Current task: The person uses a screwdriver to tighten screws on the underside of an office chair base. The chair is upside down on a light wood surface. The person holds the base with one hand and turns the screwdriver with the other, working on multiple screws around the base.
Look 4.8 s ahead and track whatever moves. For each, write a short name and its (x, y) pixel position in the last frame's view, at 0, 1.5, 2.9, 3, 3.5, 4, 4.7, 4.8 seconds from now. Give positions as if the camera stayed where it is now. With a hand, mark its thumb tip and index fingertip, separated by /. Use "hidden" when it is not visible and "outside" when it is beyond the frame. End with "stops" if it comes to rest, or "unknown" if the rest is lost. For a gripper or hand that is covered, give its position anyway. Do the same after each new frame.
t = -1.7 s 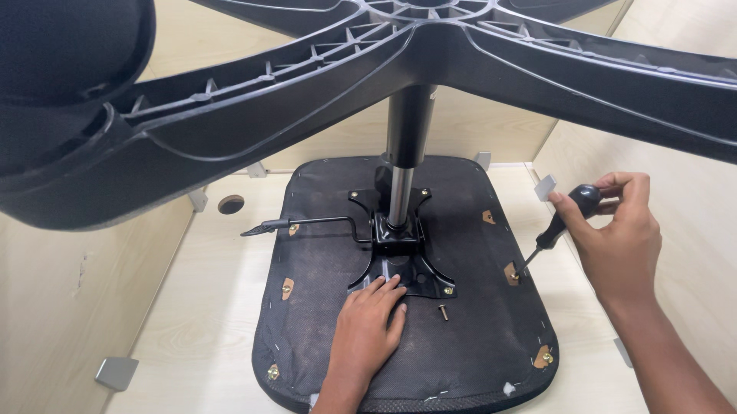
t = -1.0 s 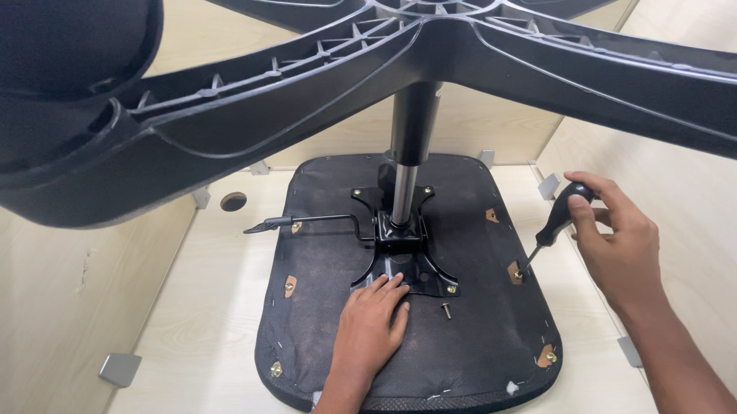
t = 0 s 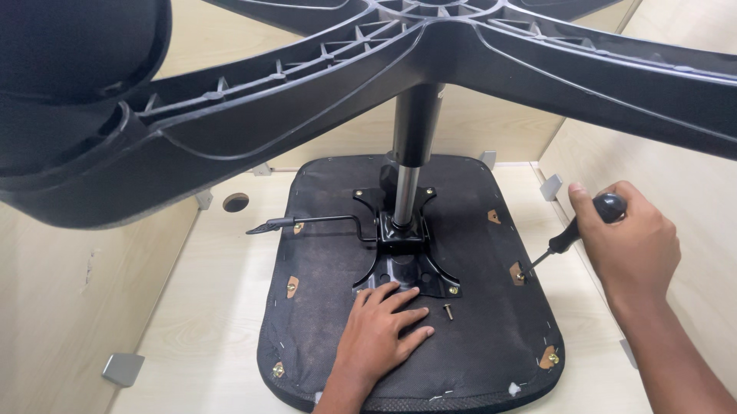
black-handled screwdriver: (568, 237) (575, 339) (512, 205) (511, 204) (516, 207) stops
brass screw: (448, 312) hidden hidden hidden (499, 212) stops
left hand: (431, 332)/(422, 313) (407, 306)/(401, 294) (412, 304)/(406, 289) stops
right hand: (575, 193)/(594, 224) (448, 310)/(457, 305) (494, 217)/(505, 211) (493, 217)/(504, 212) (494, 214)/(508, 212) stops

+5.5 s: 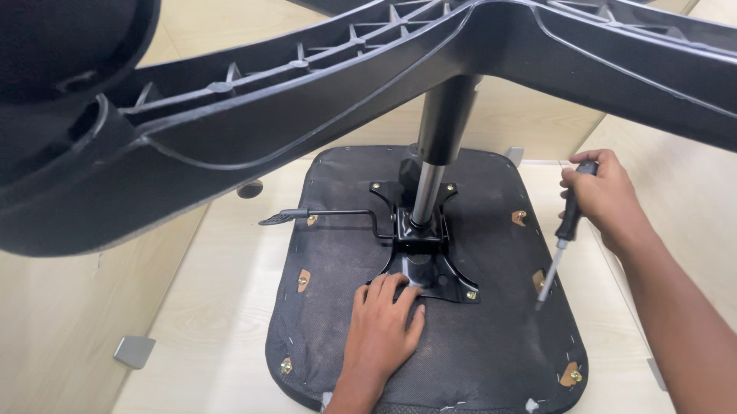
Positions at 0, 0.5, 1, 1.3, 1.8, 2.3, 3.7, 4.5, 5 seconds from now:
black-handled screwdriver: (568, 228) (524, 242) (574, 205) (580, 178) (564, 176) (561, 178) (558, 170) (557, 166) (555, 171)
left hand: (421, 307)/(416, 289) (419, 308)/(408, 275) (418, 308)/(406, 278) stops
right hand: (571, 172)/(576, 164) (516, 202)/(534, 188) (583, 186)/(615, 156) (591, 158)/(617, 133) (570, 156)/(591, 126) (562, 159)/(586, 129) (571, 135)/(584, 107) (570, 136)/(580, 107) (573, 132)/(581, 116)

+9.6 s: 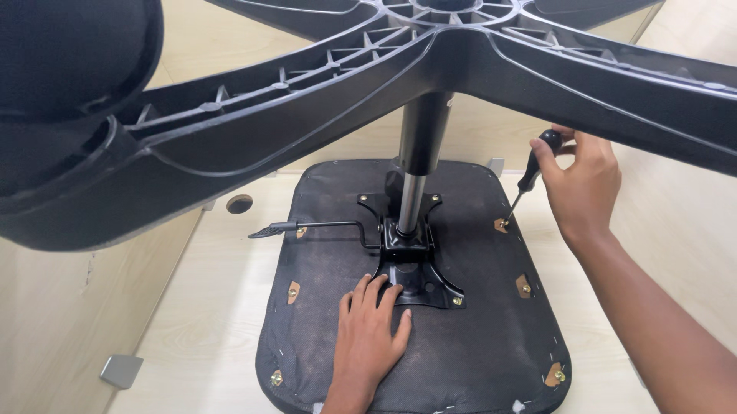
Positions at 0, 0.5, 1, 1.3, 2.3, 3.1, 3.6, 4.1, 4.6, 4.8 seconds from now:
right hand: (537, 143)/(556, 130) (540, 145)/(555, 135) (542, 145)/(547, 128) (547, 136)/(549, 123) (532, 141)/(550, 134) (533, 141)/(543, 129) (530, 139)/(537, 134) (540, 134)/(537, 132) (537, 141)/(541, 127) (544, 137)/(543, 130)

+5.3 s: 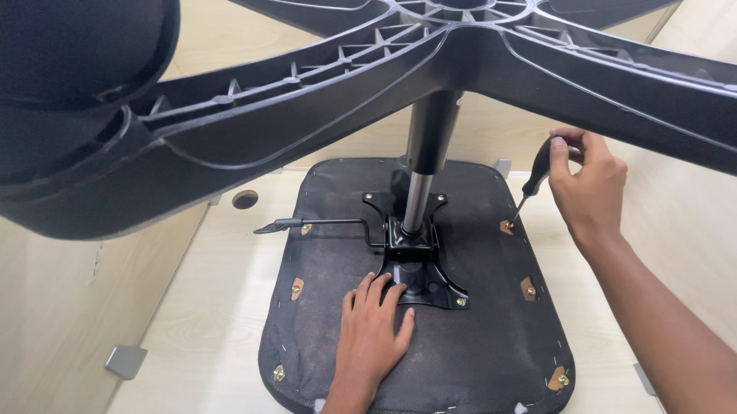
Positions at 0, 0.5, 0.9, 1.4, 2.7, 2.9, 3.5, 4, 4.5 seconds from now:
right hand: (553, 138)/(557, 136) (549, 145)/(555, 128) (548, 146)/(553, 131) (536, 145)/(560, 137) (556, 141)/(554, 128) (549, 145)/(558, 131) (551, 139)/(553, 131) (549, 145)/(554, 133) (545, 142)/(560, 140)

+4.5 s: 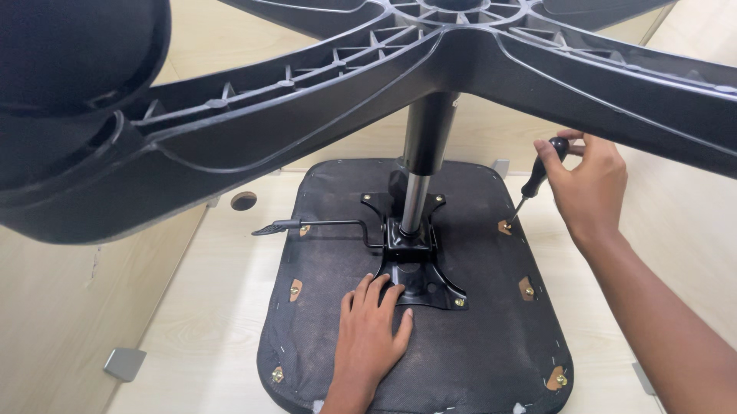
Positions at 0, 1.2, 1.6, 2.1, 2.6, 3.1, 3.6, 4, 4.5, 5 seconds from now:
right hand: (544, 143)/(560, 142) (542, 143)/(560, 138) (548, 145)/(569, 139) (553, 150)/(560, 143) (560, 143)/(556, 132) (550, 148)/(558, 136) (548, 148)/(557, 143) (547, 147)/(558, 141) (547, 150)/(562, 138) (549, 144)/(554, 139)

